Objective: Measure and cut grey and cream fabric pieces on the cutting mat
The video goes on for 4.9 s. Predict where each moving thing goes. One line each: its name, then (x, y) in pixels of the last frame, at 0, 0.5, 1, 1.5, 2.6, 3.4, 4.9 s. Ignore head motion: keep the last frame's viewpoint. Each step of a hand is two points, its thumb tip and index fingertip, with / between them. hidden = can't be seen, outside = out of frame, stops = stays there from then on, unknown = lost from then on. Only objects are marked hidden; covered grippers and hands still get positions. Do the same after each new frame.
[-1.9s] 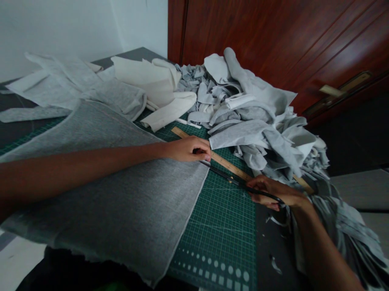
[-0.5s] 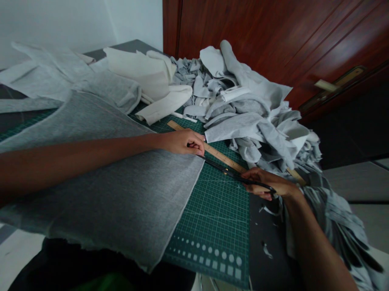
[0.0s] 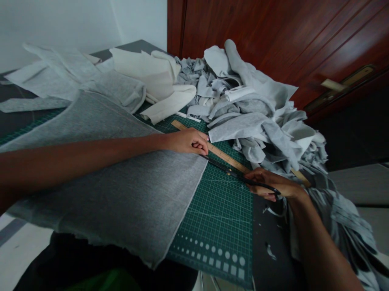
black tailor's scissors: (238, 175) (238, 175) (238, 176) (238, 176) (238, 177) (238, 175) (230, 171)
right hand: (245, 192)/(252, 191) (247, 190)/(257, 192) (244, 190)/(252, 194) (242, 194)/(252, 194) (244, 194)/(255, 192) (246, 192)/(255, 191) (235, 184)/(238, 182)

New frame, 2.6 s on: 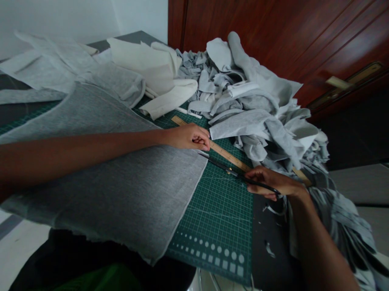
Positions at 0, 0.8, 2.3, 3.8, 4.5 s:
black tailor's scissors: (238, 175) (238, 173) (231, 169) hidden (233, 172)
right hand: (244, 192)/(255, 190) (246, 190)/(255, 190) (235, 182)/(239, 180) unknown

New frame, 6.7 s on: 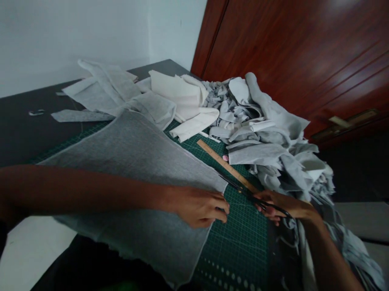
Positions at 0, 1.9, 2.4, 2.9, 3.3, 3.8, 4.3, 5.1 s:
right hand: (262, 214)/(261, 212) (254, 207)/(257, 206) (252, 207)/(255, 207) (250, 208)/(255, 206) (250, 208)/(256, 208) (250, 208)/(257, 208) (247, 208)/(256, 209) (246, 208)/(254, 208)

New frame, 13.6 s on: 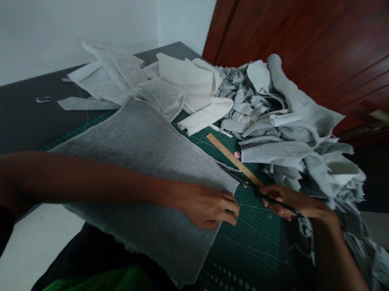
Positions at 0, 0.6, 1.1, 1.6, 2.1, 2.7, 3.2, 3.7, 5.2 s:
black tailor's scissors: (255, 190) (250, 187) (246, 184) (245, 184) (245, 185) (244, 184) (243, 183) stops
left hand: (222, 221)/(228, 231) (223, 222)/(221, 231) (222, 222)/(217, 230) (220, 223)/(218, 229) (221, 222)/(218, 229) (222, 215)/(227, 221) (221, 222)/(219, 229) stops
right hand: (266, 214)/(267, 209) (261, 205)/(260, 202) (253, 203)/(257, 199) stops

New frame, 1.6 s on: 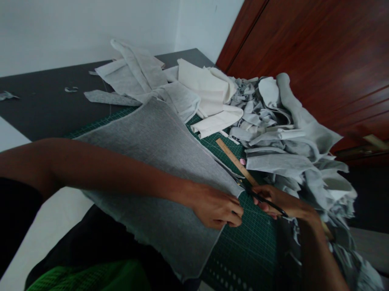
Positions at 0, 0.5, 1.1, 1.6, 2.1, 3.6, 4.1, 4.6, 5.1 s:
black tailor's scissors: (249, 189) (249, 190) (249, 189) (248, 188) (247, 187) (249, 186) (246, 186) (241, 182) (240, 180)
left hand: (225, 224)/(224, 228) (226, 223)/(223, 228) (225, 216)/(230, 222) (225, 223)/(224, 228) (226, 223)/(224, 230) (225, 222)/(223, 228) (224, 223)/(220, 227) stops

